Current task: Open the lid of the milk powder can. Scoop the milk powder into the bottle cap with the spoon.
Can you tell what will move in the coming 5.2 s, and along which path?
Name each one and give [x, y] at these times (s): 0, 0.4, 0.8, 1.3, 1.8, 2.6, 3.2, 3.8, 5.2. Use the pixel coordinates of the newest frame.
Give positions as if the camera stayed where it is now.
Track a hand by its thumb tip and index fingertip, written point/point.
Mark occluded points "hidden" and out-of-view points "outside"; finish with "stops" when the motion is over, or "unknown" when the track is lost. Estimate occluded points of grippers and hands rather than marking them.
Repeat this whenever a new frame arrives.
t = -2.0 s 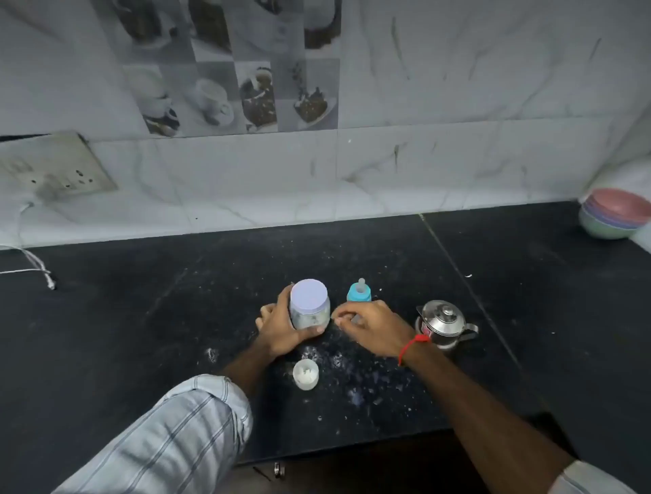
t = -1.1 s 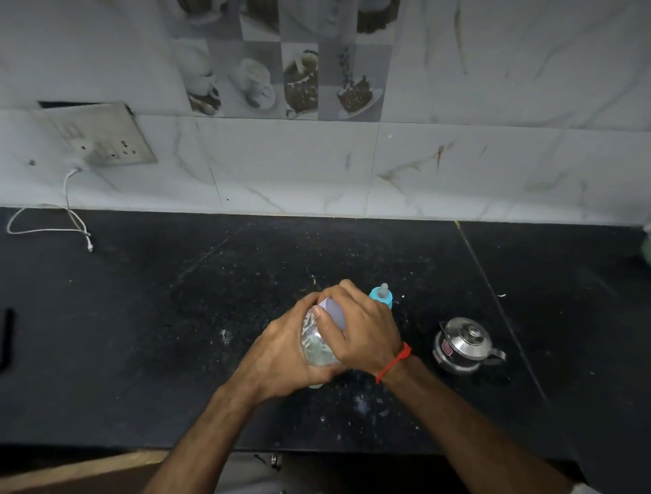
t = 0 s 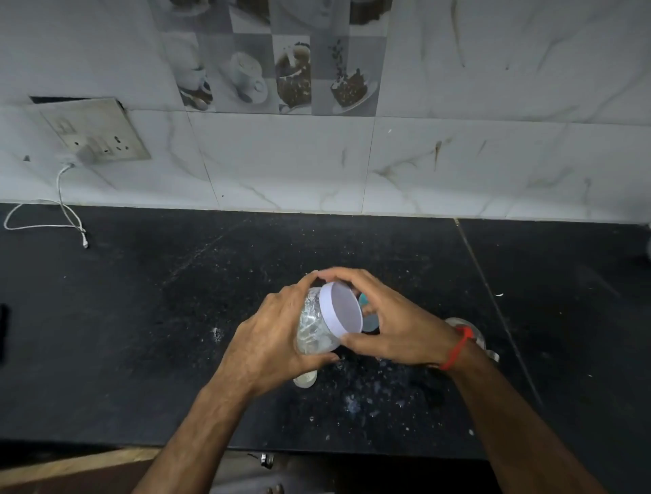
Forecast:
clear milk powder jar: [314, 323] [302, 325] [272, 326] [299, 331] [301, 334] [281, 326] [273, 327] [286, 340] [267, 344]
lavender jar lid: [342, 310] [347, 312] [352, 380] [341, 375] stops
pale green measuring spoon: hidden hidden [287, 318] hidden hidden hidden [301, 310] hidden [293, 336]
left hand: [341, 363]/[317, 270] [319, 370]/[294, 276] [299, 361]/[248, 283] [321, 371]/[288, 297] [328, 375]/[294, 297] [310, 355]/[270, 295] [302, 366]/[257, 293] [311, 383]/[276, 305] [291, 383]/[248, 307]
right hand: [337, 339]/[322, 277] [336, 343]/[342, 284] [340, 406]/[364, 378] [313, 320]/[314, 316] [317, 324]/[317, 320] [295, 334]/[310, 344] [326, 303]/[327, 313] [299, 334]/[310, 349] [321, 327]/[319, 335]

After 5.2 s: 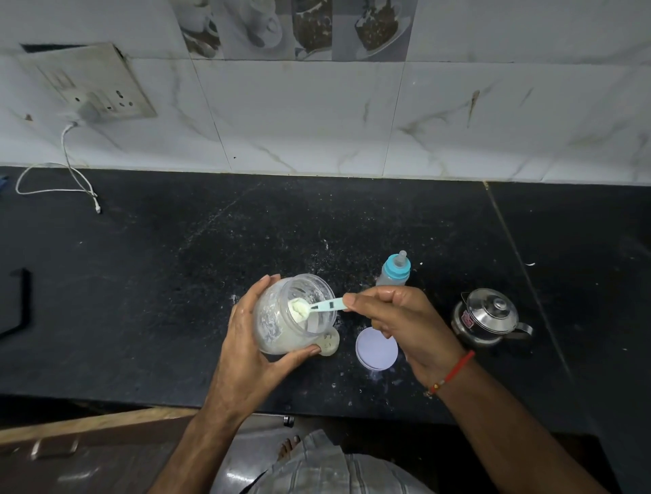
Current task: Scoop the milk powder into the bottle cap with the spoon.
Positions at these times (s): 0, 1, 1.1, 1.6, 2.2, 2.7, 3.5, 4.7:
clear milk powder jar: [292, 315] [255, 324] [255, 324] [253, 324] [263, 325] [268, 323] [273, 328] [274, 326]
lavender jar lid: [376, 348] [376, 348] [376, 348] [376, 348] [376, 348] [376, 348] [376, 348] [332, 299]
pale green measuring spoon: [319, 307] [342, 332] [339, 341] [336, 343] [338, 346] [339, 344] [344, 301] hidden
left hand: [318, 355]/[271, 276] [281, 359]/[230, 289] [281, 359]/[231, 290] [277, 361]/[225, 289] [287, 363]/[239, 290] [291, 359]/[243, 287] [296, 363]/[252, 289] [297, 349]/[267, 299]
right hand: [349, 297]/[346, 306] [357, 337]/[355, 339] [351, 347]/[349, 345] [356, 356]/[350, 348] [360, 359]/[355, 350] [360, 358]/[355, 349] [373, 308]/[364, 310] [323, 315]/[343, 293]

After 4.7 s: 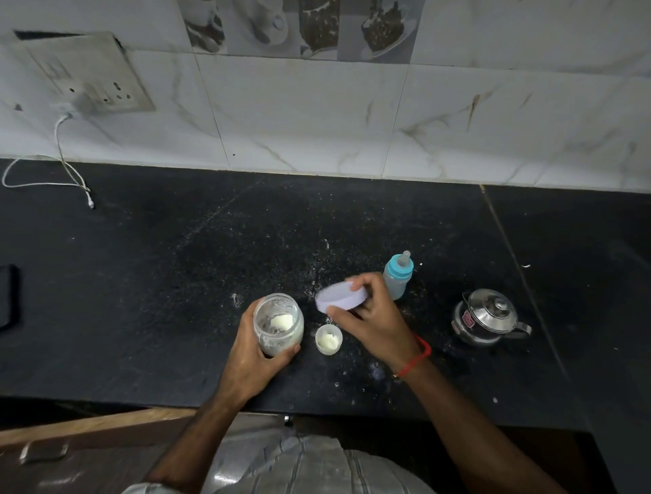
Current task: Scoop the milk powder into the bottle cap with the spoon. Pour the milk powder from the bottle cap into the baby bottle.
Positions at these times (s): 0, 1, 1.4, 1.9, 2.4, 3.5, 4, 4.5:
clear milk powder jar: [278, 325] [272, 326] [284, 316] [301, 321] stops
lavender jar lid: [341, 297] [359, 335] [368, 363] [393, 383] stops
translucent baby bottle: [396, 284] [396, 284] [396, 284] [396, 284] [384, 291] [364, 316] [296, 328] [266, 352]
bottle nipple with blue ring: [401, 266] [401, 266] [401, 266] [401, 266] [406, 265] [389, 300] [384, 312] hidden
left hand: [302, 348]/[271, 297] [299, 352]/[264, 298] [302, 338]/[261, 294] [321, 349]/[267, 301] [404, 329]/[375, 276] [377, 331]/[353, 244] [323, 336]/[291, 299] [295, 360]/[258, 322]
right hand: [329, 313]/[350, 291] [378, 315]/[376, 341] [379, 344]/[383, 363] [401, 288]/[422, 281] [382, 269]/[397, 263] [373, 318]/[366, 286] [379, 331]/[377, 287] [323, 357]/[323, 312]

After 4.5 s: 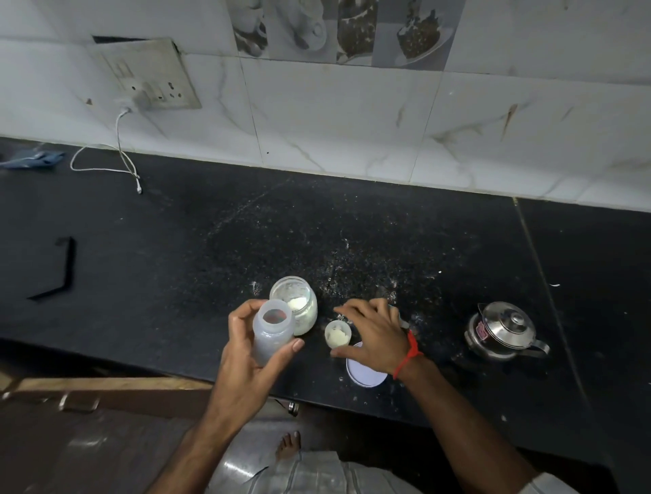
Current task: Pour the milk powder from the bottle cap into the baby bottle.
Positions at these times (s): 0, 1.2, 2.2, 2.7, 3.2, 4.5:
small translucent bottle cap: [338, 334] [431, 301] [443, 298] [442, 300] [440, 299] [453, 306]
translucent baby bottle: [273, 332] [396, 329] [402, 326] stops
left hand: [298, 344]/[268, 304] [422, 346]/[404, 296] [427, 343]/[408, 291] [429, 345]/[409, 291] [430, 347]/[411, 292] [431, 348]/[412, 297]
right hand: [330, 350]/[335, 308] [444, 315]/[426, 287] [441, 310]/[435, 269] [444, 309]/[437, 277] [448, 309]/[435, 277] [474, 313]/[454, 284]

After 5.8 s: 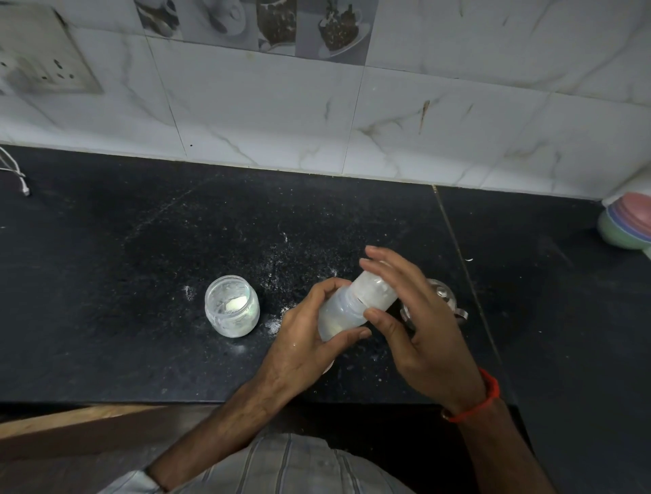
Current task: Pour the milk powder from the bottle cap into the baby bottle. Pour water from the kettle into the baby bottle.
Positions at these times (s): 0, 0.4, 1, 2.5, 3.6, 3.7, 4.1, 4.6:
small translucent bottle cap: [372, 290] [383, 282] [377, 286] [301, 301] stops
translucent baby bottle: [340, 314] [342, 311] [342, 311] [268, 333] [382, 306] [389, 314] [383, 316] [382, 319]
small steel and glass kettle: [438, 299] [438, 299] [438, 299] [438, 299] [453, 303] [454, 303] [461, 304] [502, 293]
left hand: [369, 326]/[348, 280] [370, 327]/[349, 281] [369, 327]/[349, 281] [283, 344]/[264, 309] [401, 321]/[384, 282] [406, 328]/[392, 290] [399, 331]/[385, 294] [399, 334]/[386, 296]
right hand: [369, 304]/[366, 262] [375, 300]/[378, 254] [374, 299]/[375, 260] [296, 314]/[303, 288] [451, 314]/[451, 324] [450, 315]/[451, 326] [456, 312]/[453, 321] [492, 301]/[489, 314]

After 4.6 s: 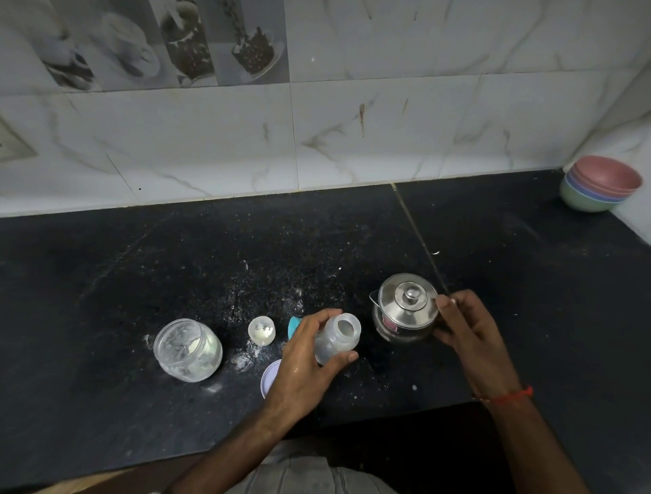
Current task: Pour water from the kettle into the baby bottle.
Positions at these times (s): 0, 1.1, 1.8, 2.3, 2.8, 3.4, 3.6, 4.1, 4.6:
translucent baby bottle: [337, 338] [335, 357] [339, 356] [344, 355] [343, 355] [342, 352] [342, 352] [339, 353] [339, 358]
small steel and glass kettle: [406, 307] [383, 360] [380, 350] [377, 347] [374, 340] [371, 331] [371, 329] [373, 326] [378, 331]
left hand: [355, 351]/[337, 313] [357, 372]/[341, 328] [362, 373]/[348, 328] [365, 374]/[350, 328] [363, 371]/[347, 327] [362, 368]/[347, 326] [361, 369]/[347, 327] [358, 368]/[345, 328] [356, 374]/[342, 333]
right hand: [439, 300]/[440, 314] [426, 316]/[440, 341] [408, 315]/[426, 332] [401, 313]/[423, 327] [396, 307]/[416, 319] [396, 301]/[417, 313] [395, 300]/[417, 309] [400, 296]/[422, 306] [404, 297]/[425, 308]

